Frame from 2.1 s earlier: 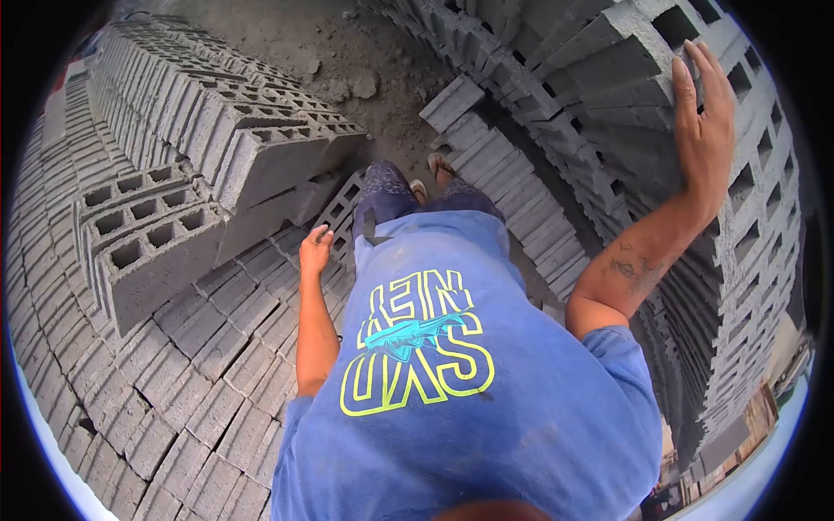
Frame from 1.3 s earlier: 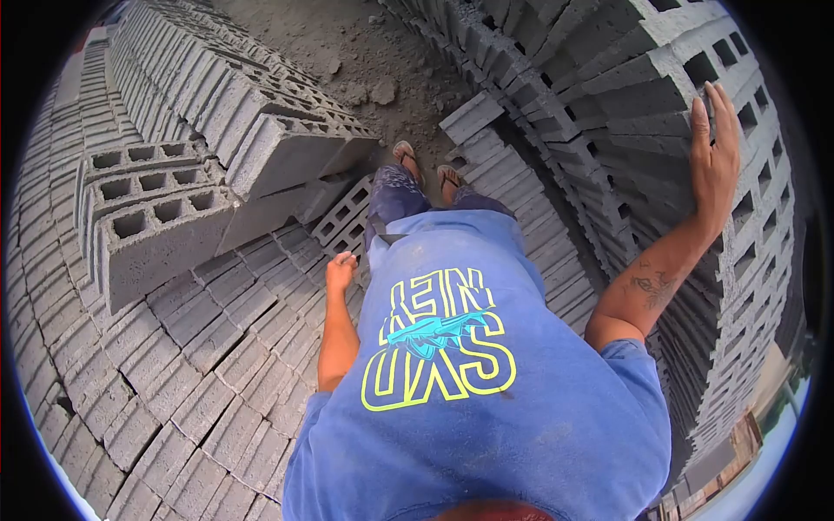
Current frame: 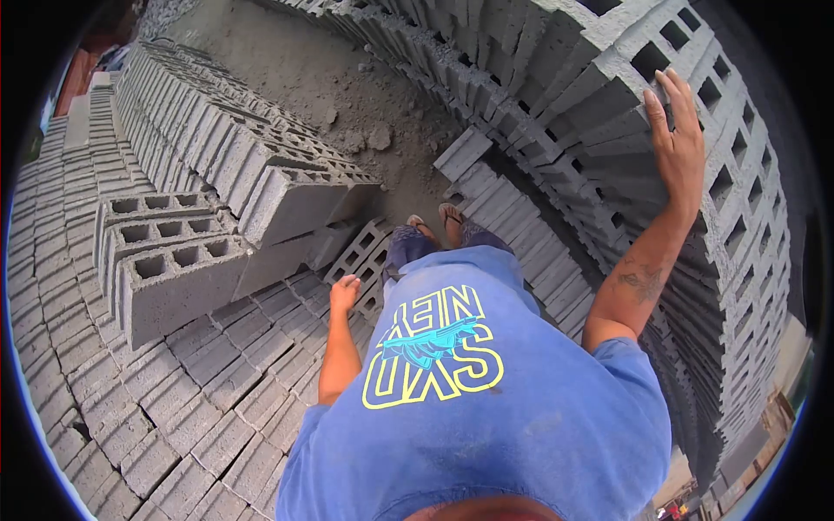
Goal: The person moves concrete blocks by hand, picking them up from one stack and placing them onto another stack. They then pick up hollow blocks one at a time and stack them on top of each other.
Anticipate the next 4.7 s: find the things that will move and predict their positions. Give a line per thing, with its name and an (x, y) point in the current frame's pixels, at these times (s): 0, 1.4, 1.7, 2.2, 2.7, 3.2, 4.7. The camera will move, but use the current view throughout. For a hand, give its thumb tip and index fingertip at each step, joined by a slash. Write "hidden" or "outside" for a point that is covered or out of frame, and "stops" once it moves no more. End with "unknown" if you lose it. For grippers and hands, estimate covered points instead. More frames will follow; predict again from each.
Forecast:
left hand: (357, 280)/(355, 276) (374, 267)/(371, 261) (406, 290)/(399, 283) (444, 346)/(445, 347) (432, 366)/(439, 363) (465, 379)/(462, 376) (455, 185)/(451, 177)
right hand: (650, 93)/(662, 75) (783, 288)/(784, 249) (732, 212)/(734, 187) (730, 217)/(731, 189) (719, 180)/(727, 159) (716, 173)/(718, 152) (701, 212)/(713, 193)

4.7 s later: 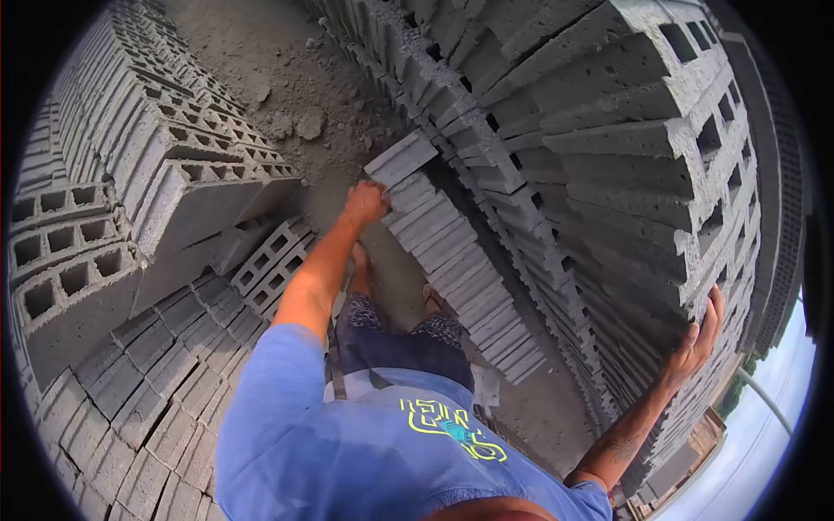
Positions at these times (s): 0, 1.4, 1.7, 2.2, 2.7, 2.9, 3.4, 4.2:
gray hollow concrete block: (400, 158) (370, 164) (367, 168) (352, 178) (326, 205) (328, 205) (336, 202) (263, 274)
left hand: (387, 202)/(384, 190) (395, 186)/(400, 181) (393, 186)/(398, 180) (366, 202)/(375, 185) (352, 222)/(352, 214) (358, 205)/(358, 196) (295, 231)/(298, 230) (255, 287)/(253, 296)
right hand: (697, 321)/(708, 292) (711, 353)/(721, 333) (709, 343)/(720, 319) (709, 334)/(718, 307) (705, 325)/(725, 308) (566, 289)/(604, 266) (345, 173)/(370, 170) (294, 247)/(302, 247)

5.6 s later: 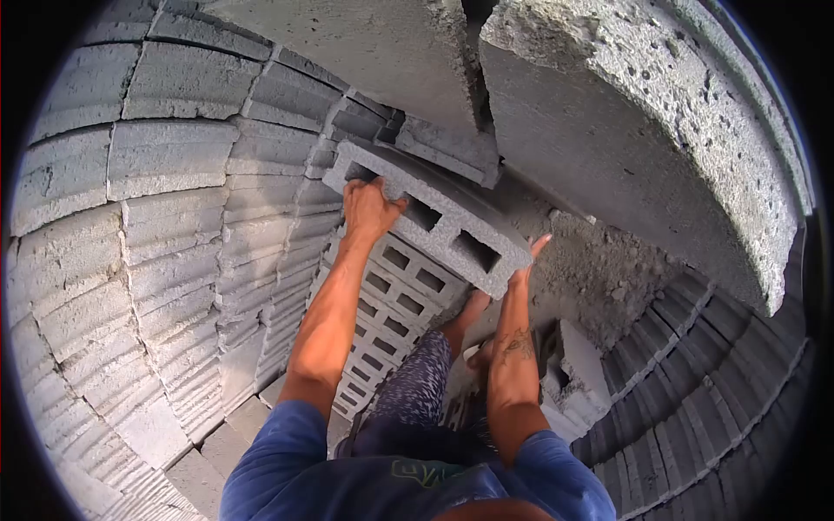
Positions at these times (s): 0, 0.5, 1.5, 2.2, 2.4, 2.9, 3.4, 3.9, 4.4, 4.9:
gray hollow concrete block: (425, 212) (417, 192) (423, 181) stops
chipped gray hollow concrete block: (576, 367) (576, 367) (576, 367) (561, 363) (549, 370) (420, 288) (406, 236) (405, 238) (405, 231) (399, 229)
left hand: (404, 200)/(383, 182) (396, 176)/(375, 158) (565, 359)/(555, 352) (540, 341)/(533, 336) (508, 331)/(521, 330) (354, 276)/(339, 250) (400, 269)/(369, 236) (368, 232)/(350, 215) (365, 225)/(348, 211) (369, 221)/(353, 206)
right hand: (553, 240)/(527, 232) (521, 216)/(507, 212) (621, 399)/(611, 399) (585, 385)/(595, 383) (565, 408)/(584, 397) (495, 335)/(478, 321) (494, 265)/(467, 266) (492, 266)/(478, 260) (489, 254)/(487, 261) (488, 207)/(507, 213)

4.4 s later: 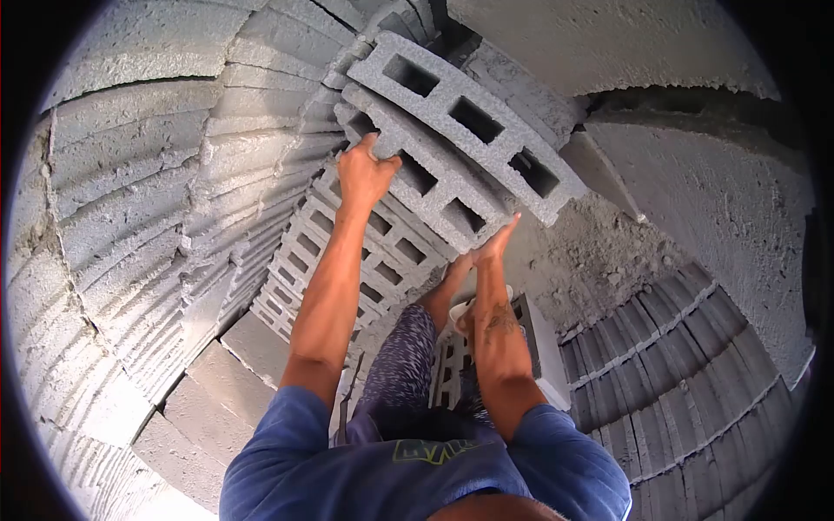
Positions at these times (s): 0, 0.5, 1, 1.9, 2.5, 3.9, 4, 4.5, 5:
gray hollow concrete block: (542, 349) (542, 349) (542, 349) (542, 349) (542, 349) (399, 235) (412, 232) (423, 240) (430, 227)
left hand: (397, 159)/(374, 137) (397, 154)/(379, 132) (397, 151)/(379, 126) (454, 121)/(422, 103) (503, 387)/(499, 375) (455, 336)/(459, 308) (470, 329)/(471, 304) (462, 317)/(447, 322) (464, 299)/(474, 291)
right hand: (518, 216)/(506, 220) (553, 175)/(557, 182) (529, 195)/(534, 194) (525, 196)/(546, 195) (573, 432)/(563, 423) (540, 419)/(577, 395) (550, 434)/(594, 404) (398, 290)/(371, 259) (393, 239)/(379, 217)

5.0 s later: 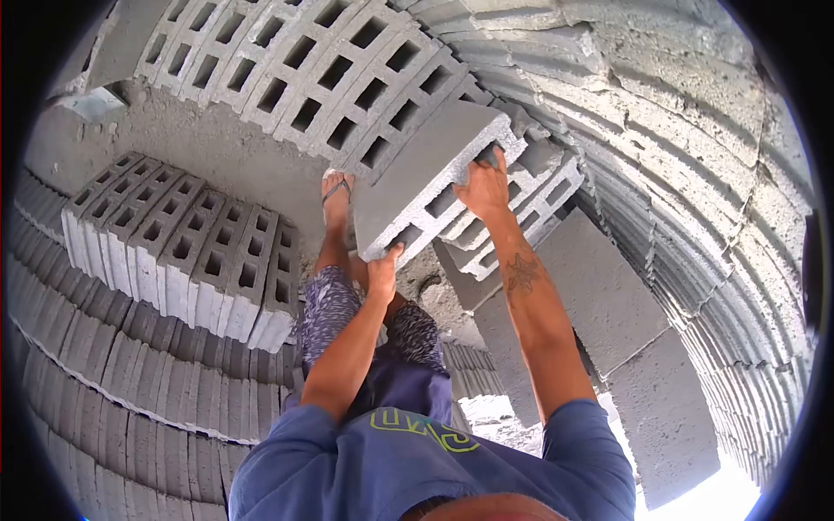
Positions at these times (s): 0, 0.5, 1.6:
gray hollow concrete block: (430, 185) (465, 170) (455, 158)
left hand: (398, 246)/(389, 240) (427, 216)/(428, 234) (442, 244)/(412, 238)
right hand: (456, 186)/(471, 170) (486, 153)/(498, 145) (485, 162)/(504, 140)

